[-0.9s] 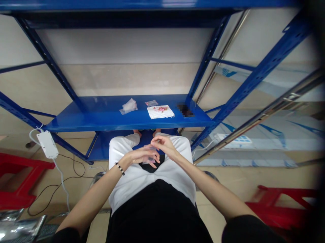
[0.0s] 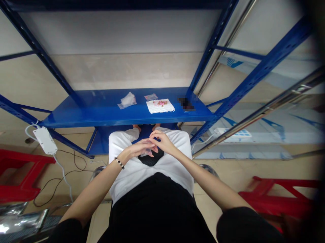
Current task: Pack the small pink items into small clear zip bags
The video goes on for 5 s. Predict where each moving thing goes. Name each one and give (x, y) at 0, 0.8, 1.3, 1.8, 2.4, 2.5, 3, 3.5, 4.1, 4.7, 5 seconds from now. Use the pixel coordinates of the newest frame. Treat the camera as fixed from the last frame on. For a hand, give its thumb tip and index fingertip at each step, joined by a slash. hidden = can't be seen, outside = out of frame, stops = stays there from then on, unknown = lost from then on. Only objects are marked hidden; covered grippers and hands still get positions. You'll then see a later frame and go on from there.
small clear zip bag: (146, 151) (150, 145) (150, 148) (146, 144) (144, 142) (143, 144) (145, 146) (148, 155) (149, 152) (155, 139) (149, 131)
left hand: (154, 146)/(156, 146) (154, 141)/(157, 141) (156, 140)/(156, 141) (154, 136)/(151, 138) (150, 135)/(149, 136) (149, 135)/(148, 136) (153, 140)/(152, 139) (158, 153)/(158, 152) (157, 148)/(158, 148) (160, 149)/(161, 147) (156, 140)/(157, 140)
right hand: (150, 139)/(150, 142) (153, 134)/(154, 138) (157, 130)/(154, 128) (171, 99)/(171, 99) (169, 100)/(169, 100) (168, 100)/(168, 99) (156, 126)/(156, 127) (150, 142)/(150, 142) (151, 140)/(151, 145) (158, 132)/(159, 135) (156, 136)/(154, 134)

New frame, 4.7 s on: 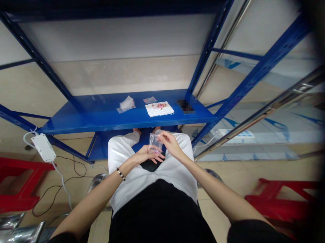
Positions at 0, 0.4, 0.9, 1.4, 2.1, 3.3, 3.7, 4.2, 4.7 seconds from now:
small clear zip bag: (155, 143) (149, 135) (151, 134) (152, 138) (145, 147) (135, 137) (134, 138) (141, 149) (146, 157)
left hand: (161, 154)/(162, 152) (156, 145)/(157, 144) (154, 142)/(154, 143) (156, 145)/(153, 143) (146, 134)/(148, 136) (143, 134)/(142, 134) (141, 133)/(141, 134) (147, 139)/(147, 137) (157, 152)/(157, 148)
right hand: (158, 135)/(159, 138) (156, 140)/(154, 138) (156, 139)/(155, 139) (153, 144)/(154, 142) (151, 144)/(150, 145) (161, 107)/(164, 106) (165, 105)/(169, 105) (155, 130)/(156, 132) (151, 144)/(151, 145)

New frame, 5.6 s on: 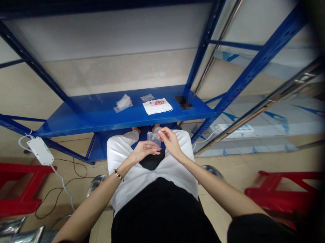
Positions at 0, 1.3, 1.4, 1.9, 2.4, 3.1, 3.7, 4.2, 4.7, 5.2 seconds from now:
small clear zip bag: (154, 140) (153, 145) (153, 145) (152, 150) (150, 148) (151, 149) (155, 150) (153, 138) (149, 87) (146, 95)
left hand: (157, 150)/(158, 146) (148, 136)/(148, 142) (150, 139)/(150, 143) (150, 140)/(150, 144) (151, 141)/(151, 145) (151, 139)/(151, 145) (151, 146)/(150, 151) (146, 139)/(149, 136) (149, 142)/(152, 133) (151, 146)/(156, 136)
right hand: (159, 131)/(159, 133) (154, 135)/(155, 141) (153, 137)/(154, 143) (153, 138)/(151, 145) (151, 139)/(151, 146) (152, 138)/(151, 143) (154, 142)/(154, 148) (154, 126)/(155, 131) (148, 81)/(147, 83) (157, 98)/(156, 97)

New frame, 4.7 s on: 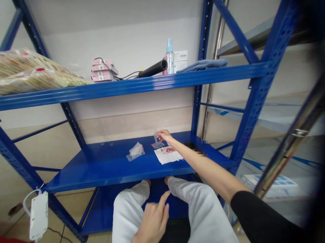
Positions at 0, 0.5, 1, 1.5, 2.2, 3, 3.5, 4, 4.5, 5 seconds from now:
small clear zip bag: (158, 138) (155, 144) stops
small clear zip bag: hidden hidden hidden (135, 149) (134, 148) (162, 222) (161, 209) (163, 211) (166, 214) (165, 217)
left hand: (166, 206)/(167, 191) (168, 212)/(173, 196) (170, 214)/(175, 201) (167, 216)/(174, 204) (165, 213)/(172, 200) (171, 213)/(177, 213) (172, 213)/(173, 214) (167, 213)/(171, 202) (166, 218)/(169, 208) (167, 220)/(170, 214)
right hand: (157, 133)/(156, 135) (167, 147)/(165, 146) (150, 147)/(150, 147) (140, 146)/(139, 146) (137, 146)/(137, 146) (170, 205)/(170, 209) (170, 208)/(168, 210) (166, 214)/(160, 211) (168, 221)/(161, 220) (172, 228)/(165, 228)

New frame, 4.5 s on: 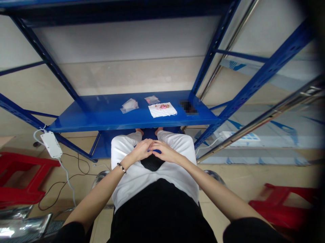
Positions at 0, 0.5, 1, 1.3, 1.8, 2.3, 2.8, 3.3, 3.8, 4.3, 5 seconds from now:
small clear zip bag: (152, 148) (152, 150) (150, 147) (148, 145) (146, 141) (141, 141) (145, 147) (149, 156) (149, 155) (160, 139) (153, 148)
left hand: (152, 150)/(155, 145) (153, 152)/(155, 149) (155, 152)/(155, 151) (151, 147)/(152, 146) (153, 140)/(152, 141) (147, 130)/(146, 134) (148, 136)/(151, 137) (159, 150)/(160, 150) (157, 150)/(158, 149) (157, 145)/(158, 149) (154, 139)/(161, 144)
right hand: (153, 152)/(148, 151) (155, 156)/(150, 155) (155, 158)/(153, 158) (156, 153)/(148, 151) (168, 107)/(165, 107) (161, 108)/(162, 109) (156, 124)/(156, 125) (154, 139)/(155, 140) (152, 143)/(152, 145) (163, 131)/(163, 134) (158, 137)/(158, 140)

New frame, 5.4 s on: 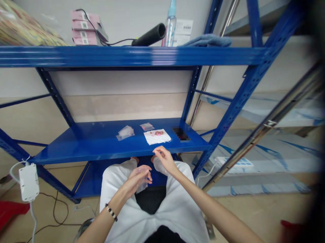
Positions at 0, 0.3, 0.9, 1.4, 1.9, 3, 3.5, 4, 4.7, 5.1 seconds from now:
small clear zip bag: (142, 182) (137, 177) (139, 176) (137, 174) (143, 191) (143, 186) (141, 190) (138, 183) (139, 181) (141, 185)
left hand: (149, 169)/(151, 169) (145, 163)/(143, 164) (147, 164)/(146, 163) (144, 164)/(143, 162) (156, 182)/(155, 182) (153, 178)/(153, 179) (153, 184)/(153, 182) (149, 173)/(147, 170) (152, 178)/(149, 175) (153, 180)/(152, 178)
right hand: (156, 150)/(154, 152) (153, 133)/(154, 135) (153, 134)/(153, 135) (152, 131)/(150, 131) (150, 166)/(151, 166) (147, 170)/(145, 170) (156, 156)/(153, 156) (153, 133)/(152, 133) (149, 161)/(148, 162) (147, 170)/(146, 172)

